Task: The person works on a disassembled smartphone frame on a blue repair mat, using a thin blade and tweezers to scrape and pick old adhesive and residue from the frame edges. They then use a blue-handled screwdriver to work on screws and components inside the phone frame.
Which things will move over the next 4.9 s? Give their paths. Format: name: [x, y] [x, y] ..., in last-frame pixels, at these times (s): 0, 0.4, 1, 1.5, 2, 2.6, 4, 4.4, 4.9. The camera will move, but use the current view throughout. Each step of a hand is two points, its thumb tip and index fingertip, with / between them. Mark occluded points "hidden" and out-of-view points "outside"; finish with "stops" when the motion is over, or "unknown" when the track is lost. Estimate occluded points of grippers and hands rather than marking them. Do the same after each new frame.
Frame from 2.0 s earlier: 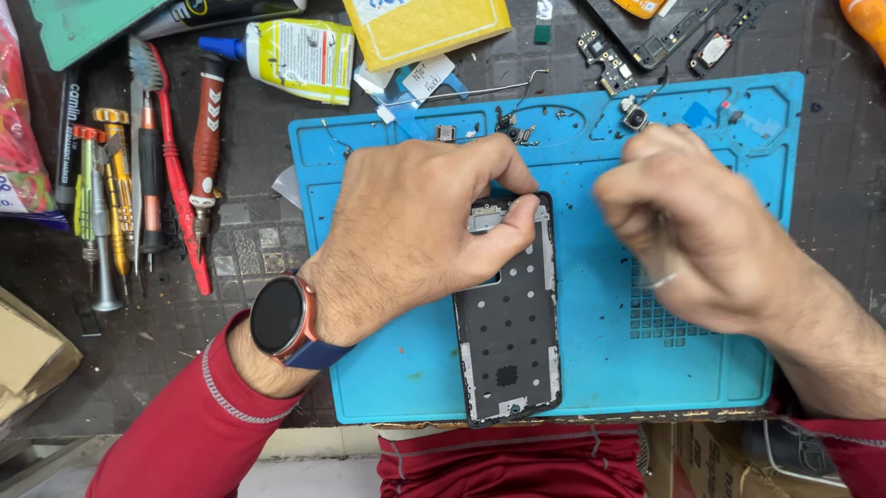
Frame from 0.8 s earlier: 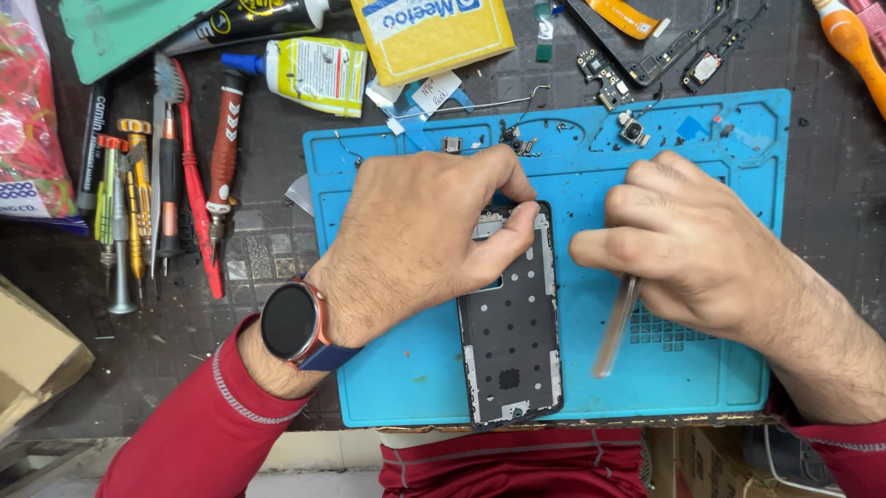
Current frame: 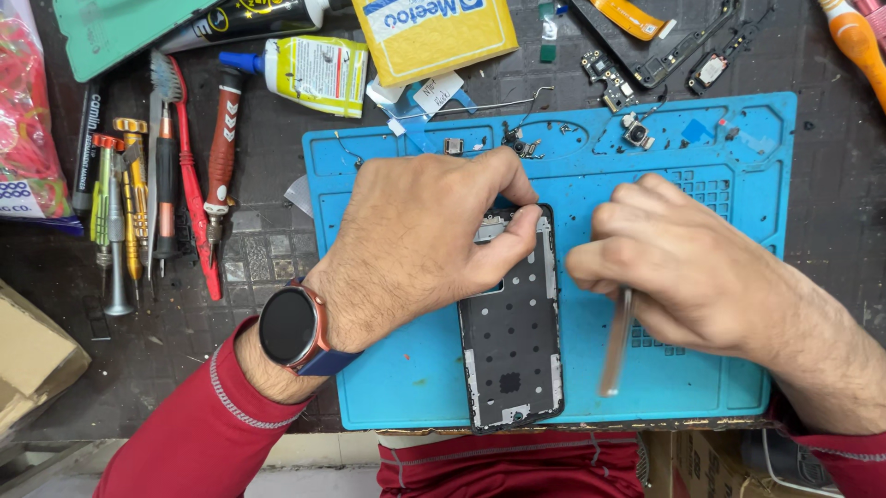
black smartphone frame: [509, 318] [508, 319] [508, 319] [507, 316] [506, 316] [506, 316] [491, 307] [499, 306] [503, 306]
metal tweezers: [622, 318] [584, 345] [742, 197] [706, 298] [688, 306] [694, 314] [695, 273] [648, 460] [631, 449]
left hand: [531, 221]/[507, 204] [533, 219]/[509, 202] [529, 219]/[505, 202] [526, 214]/[505, 197] [525, 214]/[502, 197] [525, 214]/[505, 197] [495, 191]/[481, 191] [499, 188]/[478, 185] [492, 195]/[475, 194]
right hand: [605, 284]/[570, 270] [589, 320]/[557, 308] [667, 237]/[654, 239] [631, 315]/[615, 294] [628, 330]/[609, 314] [638, 334]/[614, 319] [606, 323]/[610, 287] [591, 413]/[631, 412] [575, 390]/[619, 400]

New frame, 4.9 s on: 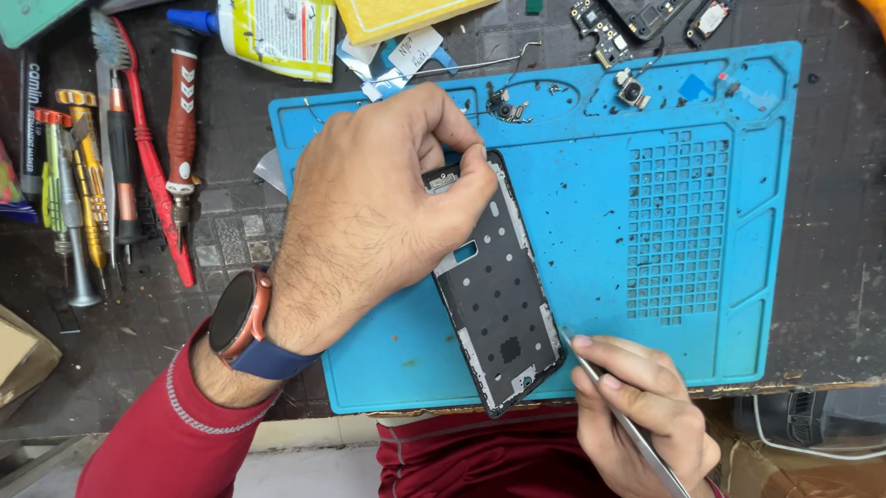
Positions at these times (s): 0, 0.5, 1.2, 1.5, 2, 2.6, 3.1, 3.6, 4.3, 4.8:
black smartphone frame: [491, 281] [491, 281] [491, 279] [489, 280] [491, 279] [493, 277] [500, 258] [502, 257] [501, 258] [498, 208]
metal tweezers: [626, 422] [634, 421] [621, 422] [620, 420] [622, 429] [657, 420] [593, 386] [588, 391] [602, 386] [652, 209]
left hand: [477, 162]/[459, 163] [481, 158]/[459, 163] [478, 162]/[461, 166] [476, 164]/[459, 168] [486, 158]/[464, 162] [491, 161]/[469, 162] [513, 151]/[482, 148] [510, 151]/[484, 144] [508, 149]/[481, 146] [465, 93]/[440, 102]
right hand: [568, 365]/[614, 374] [571, 366]/[624, 376] [563, 364]/[607, 371] [560, 358]/[607, 372] [563, 362]/[607, 378] [621, 372]/[621, 356] [560, 346]/[578, 308] [558, 345]/[577, 310] [559, 346]/[577, 313] [597, 267]/[633, 188]

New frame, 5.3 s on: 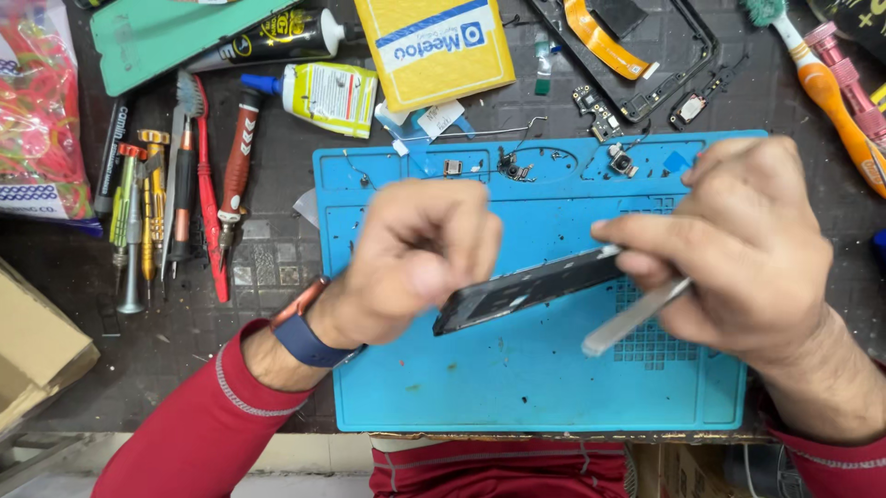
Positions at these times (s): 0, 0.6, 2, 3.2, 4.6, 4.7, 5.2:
black smartphone frame: [533, 288] [548, 255] [524, 285] [520, 282] [519, 280] [518, 286] [505, 294]
metal tweezers: [658, 300] [798, 183] [660, 141] [642, 164] [667, 180] [665, 184] [655, 191]
left hand: [455, 272]/[464, 257] [514, 312]/[529, 156] [535, 276]/[525, 203] [533, 275]/[520, 200] [534, 264]/[510, 207] [518, 273]/[496, 218] [515, 242]/[490, 178]
right hand: [602, 245]/[605, 219] [756, 222]/[707, 195] [611, 189]/[606, 181] [594, 207]/[594, 212] [603, 210]/[600, 212] [601, 214]/[598, 214] [593, 227]/[588, 223]

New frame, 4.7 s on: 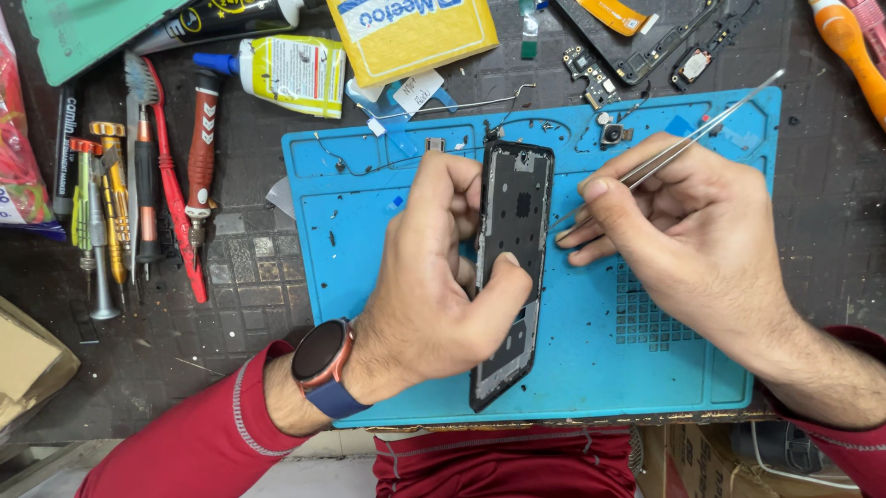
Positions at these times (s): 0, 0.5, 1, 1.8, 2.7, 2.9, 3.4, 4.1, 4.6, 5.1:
black smartphone frame: [509, 273] [495, 282] [495, 282] [493, 281] [490, 268] [492, 257] [495, 261] [494, 258] [495, 261] [526, 292]
metal tweezers: [667, 152] [656, 161] [654, 165] [648, 171] [723, 143] [611, 193] [609, 187] [595, 194] [664, 145] [607, 199]
left hand: [508, 258]/[482, 199] [504, 225]/[474, 155] [507, 224]/[477, 153] [507, 224]/[477, 153] [503, 215]/[469, 142] [503, 217]/[460, 136] [506, 236]/[462, 159] [508, 238]/[453, 168] [496, 234]/[462, 149] [533, 301]/[503, 146]
right hand: [597, 190]/[594, 189] [589, 204]/[583, 199] [592, 200]/[582, 205] [586, 206]/[581, 211] [649, 183]/[630, 201] [583, 240]/[579, 228] [574, 246]/[565, 251] [563, 251]/[552, 253] [616, 188]/[602, 188] [574, 243]/[580, 236]

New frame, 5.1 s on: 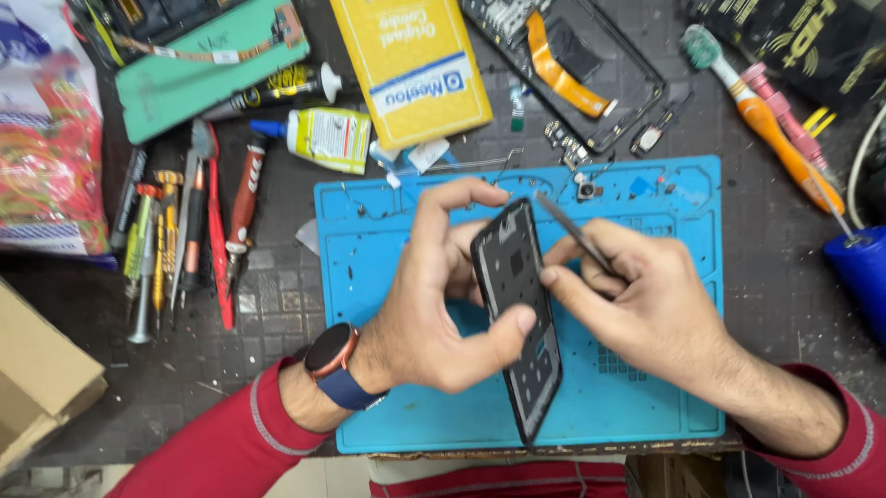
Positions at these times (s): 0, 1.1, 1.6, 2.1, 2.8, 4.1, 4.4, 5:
black smartphone frame: [518, 318] [540, 332] [539, 331] [531, 330] [529, 337] [544, 333] stops
metal tweezers: [584, 242] [570, 257] [561, 257] [564, 259] [621, 206] [574, 253] stops
left hand: [522, 322]/[497, 197] [561, 370]/[560, 219] [554, 361]/[548, 221] [547, 354]/[546, 221] [544, 345]/[540, 213] [562, 372]/[509, 209] [561, 375]/[509, 216] [559, 360]/[511, 204]
right hand: [558, 279]/[563, 273] [557, 287]/[586, 280] [560, 287]/[575, 279] [578, 280]/[583, 286] [609, 243]/[600, 245] [560, 289]/[576, 287] stops

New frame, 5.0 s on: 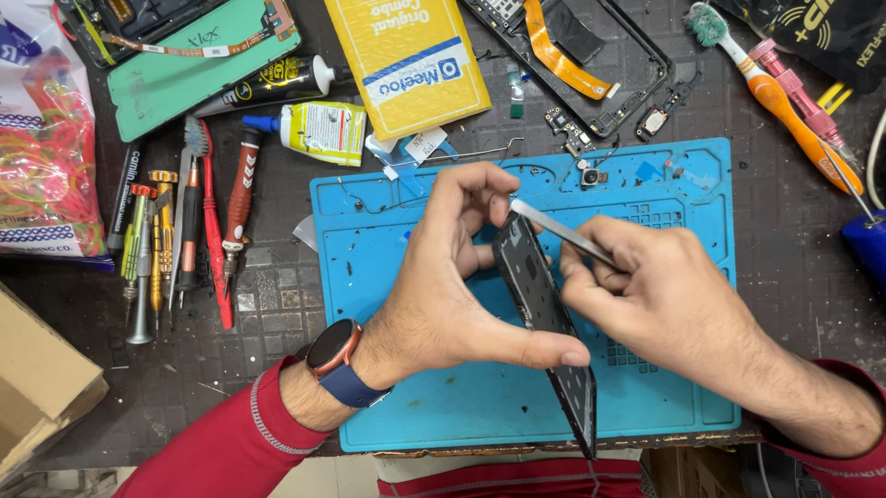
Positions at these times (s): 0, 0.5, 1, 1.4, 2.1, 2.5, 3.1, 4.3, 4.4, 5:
black smartphone frame: [547, 329] [489, 313] [492, 320] [493, 317] [491, 316] [490, 315] [490, 314] [493, 318] [493, 327] [498, 327]
metal tweezers: [579, 242] [622, 202] [624, 211] [625, 218] [634, 220] [643, 232] [646, 240] [680, 198] [685, 197] [666, 211]
left hand: [565, 353]/[511, 193] [483, 275]/[499, 192] [485, 267]/[502, 211] [485, 267]/[502, 211] [483, 267]/[500, 211] [483, 265]/[494, 216] [482, 263]/[496, 214] [489, 263]/[504, 225] [490, 268]/[509, 241] [519, 247]/[515, 235]
right hand: [569, 279]/[587, 277] [599, 241]/[582, 231] [576, 236]/[581, 233] [573, 240]/[587, 244] [576, 244]/[588, 241] [577, 255]/[596, 251] [571, 263]/[594, 259] [655, 200]/[654, 227] [655, 200]/[648, 218] [615, 223]/[611, 217]

